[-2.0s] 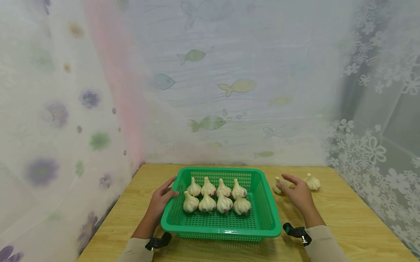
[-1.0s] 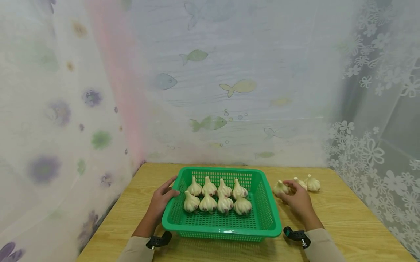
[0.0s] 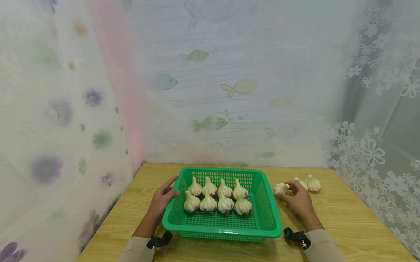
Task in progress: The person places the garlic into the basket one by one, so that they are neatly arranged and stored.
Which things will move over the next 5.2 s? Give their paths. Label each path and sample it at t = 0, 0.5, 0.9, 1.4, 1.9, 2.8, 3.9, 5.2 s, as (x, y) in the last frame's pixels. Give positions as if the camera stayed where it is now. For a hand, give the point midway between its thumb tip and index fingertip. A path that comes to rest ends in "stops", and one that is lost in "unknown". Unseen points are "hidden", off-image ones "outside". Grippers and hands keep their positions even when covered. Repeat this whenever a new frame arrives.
white garlic bulb: (282, 189) (283, 187) (287, 185) (281, 177) (275, 170) (243, 170) (209, 204) (195, 213)
right hand: (278, 188) (280, 184) (278, 182) (276, 176) (269, 171) (236, 174) (207, 210) (194, 214)

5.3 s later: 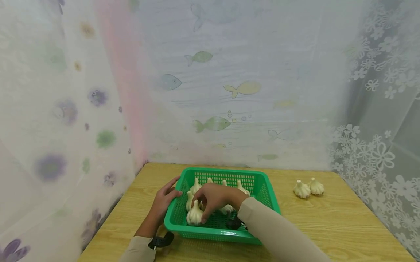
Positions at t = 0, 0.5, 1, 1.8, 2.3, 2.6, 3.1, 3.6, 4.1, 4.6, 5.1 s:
right hand: (195, 215) (194, 216) (195, 215) (204, 210) (223, 186) (240, 175) (272, 170) (292, 175) (297, 183) (296, 187) (295, 190)

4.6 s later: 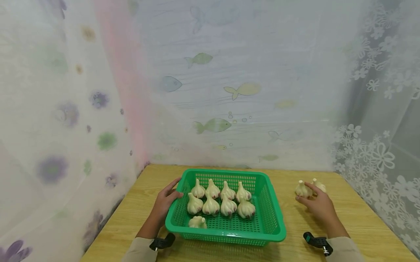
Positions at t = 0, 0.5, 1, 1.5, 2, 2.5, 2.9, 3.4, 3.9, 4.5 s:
white garlic bulb: (303, 191) (302, 193) (299, 192) (298, 187) (296, 184) (294, 181) (292, 179) (288, 176) (282, 176) (269, 181)
right hand: (298, 188) (297, 192) (298, 192) (297, 187) (295, 183) (294, 180) (292, 177) (288, 175) (282, 176) (270, 182)

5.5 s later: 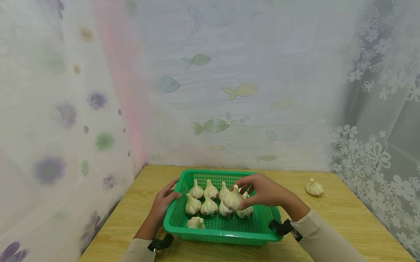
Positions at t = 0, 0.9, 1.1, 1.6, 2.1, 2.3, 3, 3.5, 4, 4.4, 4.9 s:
white garlic bulb: (233, 199) (216, 209) (216, 215) (215, 222) (214, 223) (213, 221) (215, 224) stops
right hand: (233, 197) (217, 207) (215, 211) (213, 217) (212, 220) (211, 218) (213, 211) (225, 195) (257, 174) (282, 170) (305, 177)

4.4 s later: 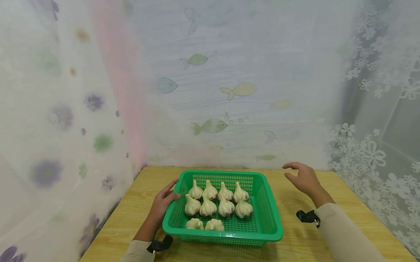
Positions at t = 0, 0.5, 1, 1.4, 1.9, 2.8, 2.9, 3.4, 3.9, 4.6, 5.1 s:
white garlic bulb: (313, 187) (313, 187) (311, 187) (309, 186) (312, 187) (313, 179) (309, 176) (290, 170) (273, 172) (248, 190) (238, 206)
right hand: (282, 170) (304, 176) (308, 186) (307, 187) (310, 186) (310, 178) (306, 176) (287, 169) (270, 174) (248, 189) (236, 203)

